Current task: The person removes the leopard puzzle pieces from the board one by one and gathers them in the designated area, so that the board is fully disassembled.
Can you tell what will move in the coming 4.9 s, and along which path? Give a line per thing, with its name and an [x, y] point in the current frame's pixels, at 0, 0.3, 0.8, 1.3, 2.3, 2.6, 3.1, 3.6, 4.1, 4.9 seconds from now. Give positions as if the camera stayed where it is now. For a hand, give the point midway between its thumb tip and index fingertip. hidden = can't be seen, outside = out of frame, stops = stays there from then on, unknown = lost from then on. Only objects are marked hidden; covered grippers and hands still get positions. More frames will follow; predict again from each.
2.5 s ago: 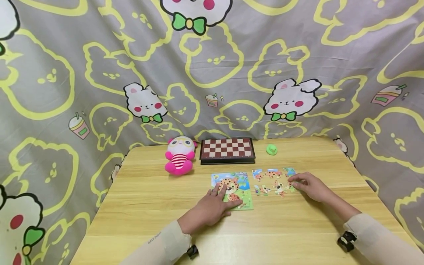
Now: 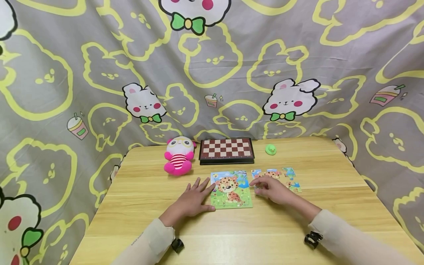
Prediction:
green grass corner puzzle piece: [218, 202] [218, 202] [218, 202] [218, 202] [219, 199] [219, 199] [219, 198] [222, 198] [224, 197] [239, 200]
right hand: [254, 189] [246, 191] [231, 194] [221, 196] [219, 200] [219, 199] [219, 195] [221, 194] [223, 193] [238, 195]

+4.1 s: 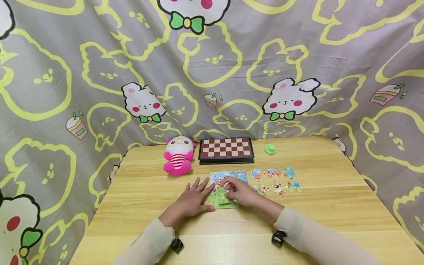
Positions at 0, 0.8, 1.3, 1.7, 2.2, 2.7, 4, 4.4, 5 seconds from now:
green grass corner puzzle piece: [224, 197] [239, 200] [254, 203] [263, 205] [264, 208] [265, 209] stops
right hand: [223, 192] [238, 194] [253, 197] [263, 199] [265, 203] [265, 204] [248, 197] [239, 196] [232, 197]

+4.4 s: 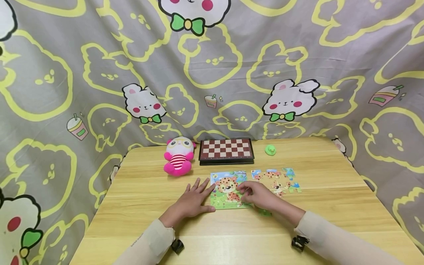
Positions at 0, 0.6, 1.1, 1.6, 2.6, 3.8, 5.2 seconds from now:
leopard paws and grass puzzle piece: [231, 202] [231, 202] [231, 201] [230, 199] [231, 197] [241, 197] [275, 203]
right hand: [239, 197] [232, 198] [231, 201] [231, 201] [231, 196] [241, 195] [275, 201]

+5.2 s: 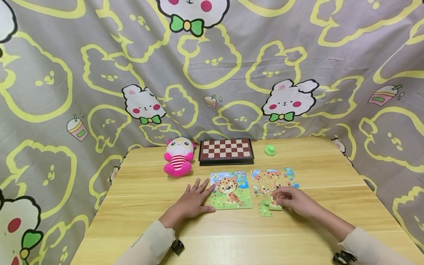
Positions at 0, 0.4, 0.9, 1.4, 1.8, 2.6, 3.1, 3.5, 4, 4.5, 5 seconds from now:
leopard paws and grass puzzle piece: [275, 203] [283, 205] stops
right hand: [275, 201] [282, 203] [284, 203] [284, 202] [284, 202] [275, 199] [263, 197] [257, 196] [247, 196] [240, 199] [240, 198]

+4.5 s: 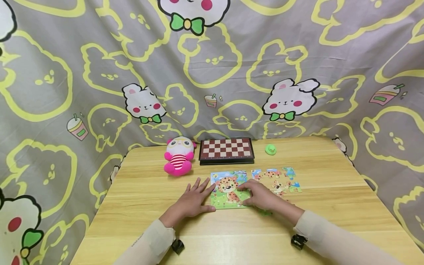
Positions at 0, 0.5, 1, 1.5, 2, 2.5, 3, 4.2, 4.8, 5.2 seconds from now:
leopard tail corner puzzle piece: [242, 199] [242, 199] [243, 199] [242, 198] [243, 197] [248, 198] [254, 199] [275, 200] [290, 200] [300, 202]
right hand: [240, 198] [240, 198] [240, 197] [240, 195] [243, 193] [248, 194] [255, 193] [275, 194] [290, 194] [300, 196]

